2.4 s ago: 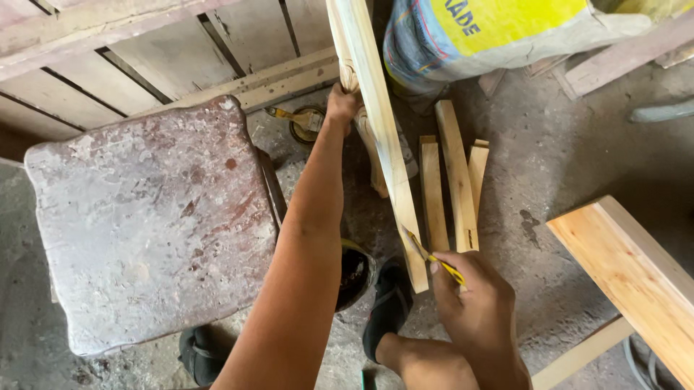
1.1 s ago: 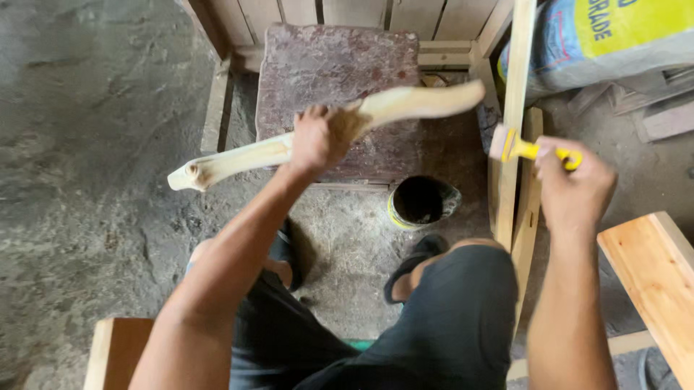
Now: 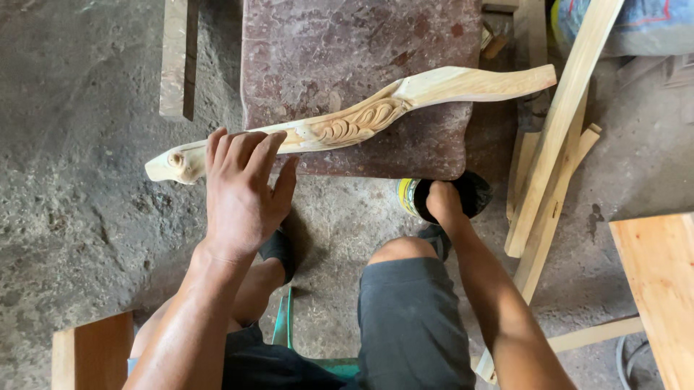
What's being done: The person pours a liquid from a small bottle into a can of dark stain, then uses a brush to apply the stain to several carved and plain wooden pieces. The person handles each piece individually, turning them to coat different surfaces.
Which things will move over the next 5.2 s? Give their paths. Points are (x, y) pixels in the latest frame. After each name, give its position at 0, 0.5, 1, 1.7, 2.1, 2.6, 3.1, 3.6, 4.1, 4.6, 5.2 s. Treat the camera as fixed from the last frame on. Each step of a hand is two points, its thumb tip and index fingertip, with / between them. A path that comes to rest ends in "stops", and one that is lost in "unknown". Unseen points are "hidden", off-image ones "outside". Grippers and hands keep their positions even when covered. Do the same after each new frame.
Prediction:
carved curved wooden leg: (352, 122) (353, 129) (350, 121) (354, 126) (348, 130) (348, 130) (352, 126) (385, 119) (378, 123) (352, 141) (373, 131)
yellow-handled paintbrush: hidden (511, 221) (538, 138) (472, 84) (488, 62) (474, 72) (455, 78) (378, 122) (377, 148) (327, 127) (260, 146)
left hand: (291, 163)/(280, 135) (299, 155)/(286, 125) (287, 158)/(285, 112) (268, 149)/(237, 107) (212, 129)/(169, 114) (208, 131)/(168, 121) (196, 158)/(190, 153) (216, 166)/(183, 124) (207, 151)/(179, 127) (184, 135)/(135, 108) (159, 135)/(102, 109)
right hand: (435, 185)/(434, 182) (529, 227)/(527, 226) (570, 167)/(564, 152) (472, 76)/(471, 67) (480, 58)/(482, 52) (471, 68)/(469, 59) (460, 76)/(459, 68) (390, 119)/(386, 109) (391, 139)/(388, 128) (315, 128)/(308, 123) (251, 147)/(242, 138)

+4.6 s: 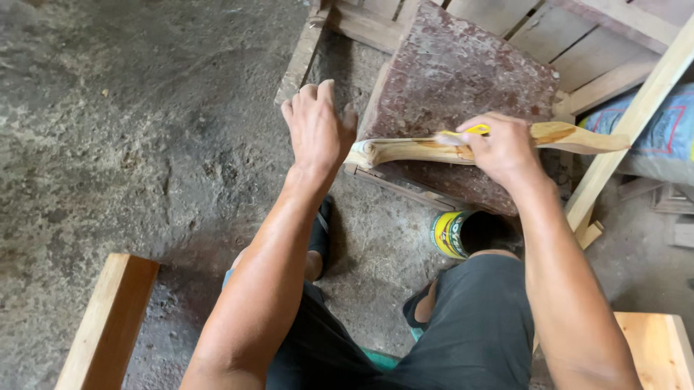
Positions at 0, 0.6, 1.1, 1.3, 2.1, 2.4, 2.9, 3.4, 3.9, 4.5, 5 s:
carved curved wooden leg: (468, 152) (491, 147) (491, 147) (491, 147) (491, 147) (496, 150) (501, 146) (520, 147) (534, 161) (483, 165) (497, 169)
yellow-handled paintbrush: (464, 133) (418, 131) (361, 128) (348, 138) (410, 146) (410, 148) (407, 139) (455, 133) (468, 137) (494, 149) (406, 156)
left hand: (350, 110)/(326, 80) (338, 104)/(313, 73) (323, 90)/(299, 63) (319, 93)/(295, 68) (306, 119)/(292, 106) (367, 164)/(360, 173) (374, 160)/(376, 169) (375, 157)/(373, 150) (371, 161)/(372, 150) (331, 117)/(336, 104) (349, 146)/(347, 144)
right hand: (454, 132)/(449, 127) (411, 129)/(405, 122) (363, 125)/(357, 119) (354, 132)/(350, 128) (418, 150)/(413, 141) (420, 149)/(417, 141) (419, 137)/(412, 133) (459, 132)/(458, 126) (474, 132)/(473, 129) (500, 144)/(498, 141) (414, 156)/(413, 150)

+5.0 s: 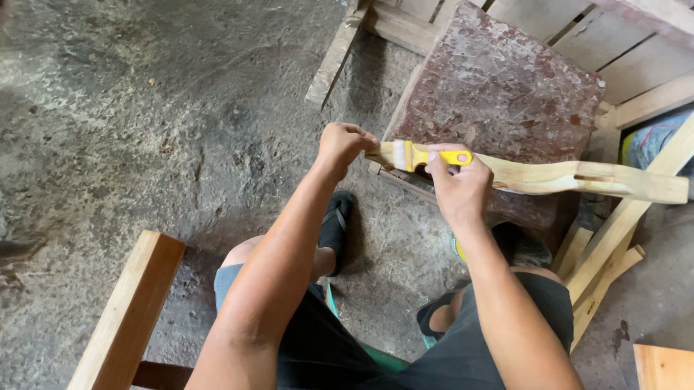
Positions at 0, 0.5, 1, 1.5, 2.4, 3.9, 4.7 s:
yellow-handled paintbrush: (430, 157) (412, 164) (409, 159) (442, 168) (509, 251) (559, 195) (631, 207)
left hand: (373, 144)/(372, 142) (376, 142)/(372, 141) (378, 146)/(370, 145) (375, 147)/(369, 141) (365, 151)/(356, 135) stops
right hand: (439, 157)/(438, 152) (414, 160)/(413, 155) (396, 159)/(394, 155) (443, 163)/(443, 157) (508, 248)/(506, 244) (551, 213)/(552, 203) (627, 211)/(630, 198)

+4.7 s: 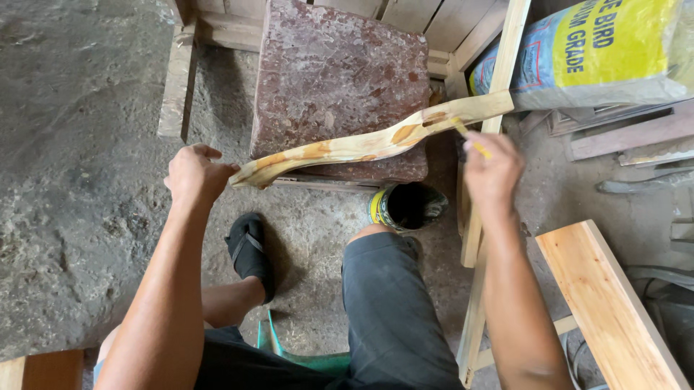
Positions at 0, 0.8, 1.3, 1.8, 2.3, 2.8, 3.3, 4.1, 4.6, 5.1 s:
carved curved wooden leg: (380, 143) (377, 144) (381, 145) (383, 140) (386, 136) (389, 141) (389, 146) (378, 143) (371, 144) (399, 136)
yellow-handled paintbrush: (470, 139) (466, 108) (458, 104) (357, 168) (349, 163) (306, 177) (285, 193) (464, 139) (473, 140) (431, 145)
left hand: (237, 169)/(217, 158) (239, 169)/(220, 157) (242, 168)/(224, 156) (235, 168)/(223, 155) (227, 167)/(225, 155) (244, 167)/(219, 158) (243, 166)/(214, 155) (238, 169)/(216, 147) (226, 163)/(201, 141) (286, 78)/(296, 27)
right hand: (469, 144)/(466, 132) (467, 110)/(462, 104) (450, 112)/(445, 107) (362, 174)/(358, 166) (358, 167)/(351, 162) (312, 173)/(307, 166) (282, 195)/(279, 194) (455, 144)/(456, 136) (478, 138)/(479, 134) (424, 147)/(428, 140)

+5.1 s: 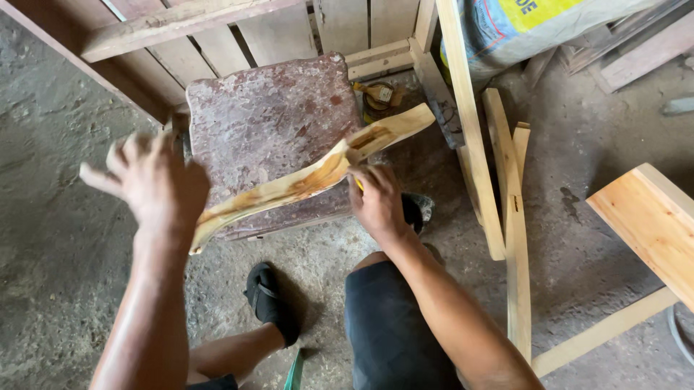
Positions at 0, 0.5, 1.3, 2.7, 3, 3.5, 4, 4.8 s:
carved curved wooden leg: (318, 175) (300, 181) (222, 96) (208, 238) (212, 237) (224, 226) (234, 224) (207, 227)
yellow-handled paintbrush: (356, 171) (362, 180) (379, 203) (373, 153) (351, 169) (330, 148) (314, 157) (224, 268)
left hand: (180, 173)/(174, 126) (424, 136)/(422, 102) outside (93, 365)/(53, 343) (92, 355)/(60, 339) (93, 332)/(91, 327) (88, 343)/(81, 340) (55, 373)/(74, 373)
right hand: (349, 176)/(350, 168) (366, 190)/(371, 175) (382, 203)/(383, 193) (379, 147)/(378, 141) (354, 166)/(353, 158) (331, 145)/(331, 138) (316, 153)/(312, 145) (231, 271)/(222, 263)

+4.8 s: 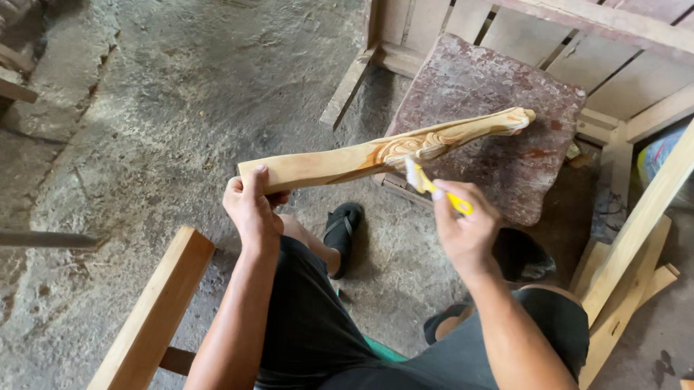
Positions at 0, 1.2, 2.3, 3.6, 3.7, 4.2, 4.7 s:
carved curved wooden leg: (399, 151) (405, 154) (356, 139) (373, 192) stops
yellow-handled paintbrush: (436, 188) (423, 174) (536, 214) (611, 316) (614, 305) (634, 301) (667, 296)
long plain wooden post: (661, 195) (661, 195) (661, 195) (611, 212) (614, 204) (616, 193) outside
left hand: (259, 169)/(260, 179) (269, 171)/(267, 180) (304, 207)/(303, 207) (527, 289)/(534, 272) (523, 276)/(531, 260) (528, 265)/(536, 246) outside
right hand: (438, 194)/(439, 184) (430, 177)/(425, 176) (542, 220)/(545, 214) (579, 311)/(597, 322) (575, 298)/(598, 314) (565, 305)/(582, 316) (619, 291)/(638, 291)

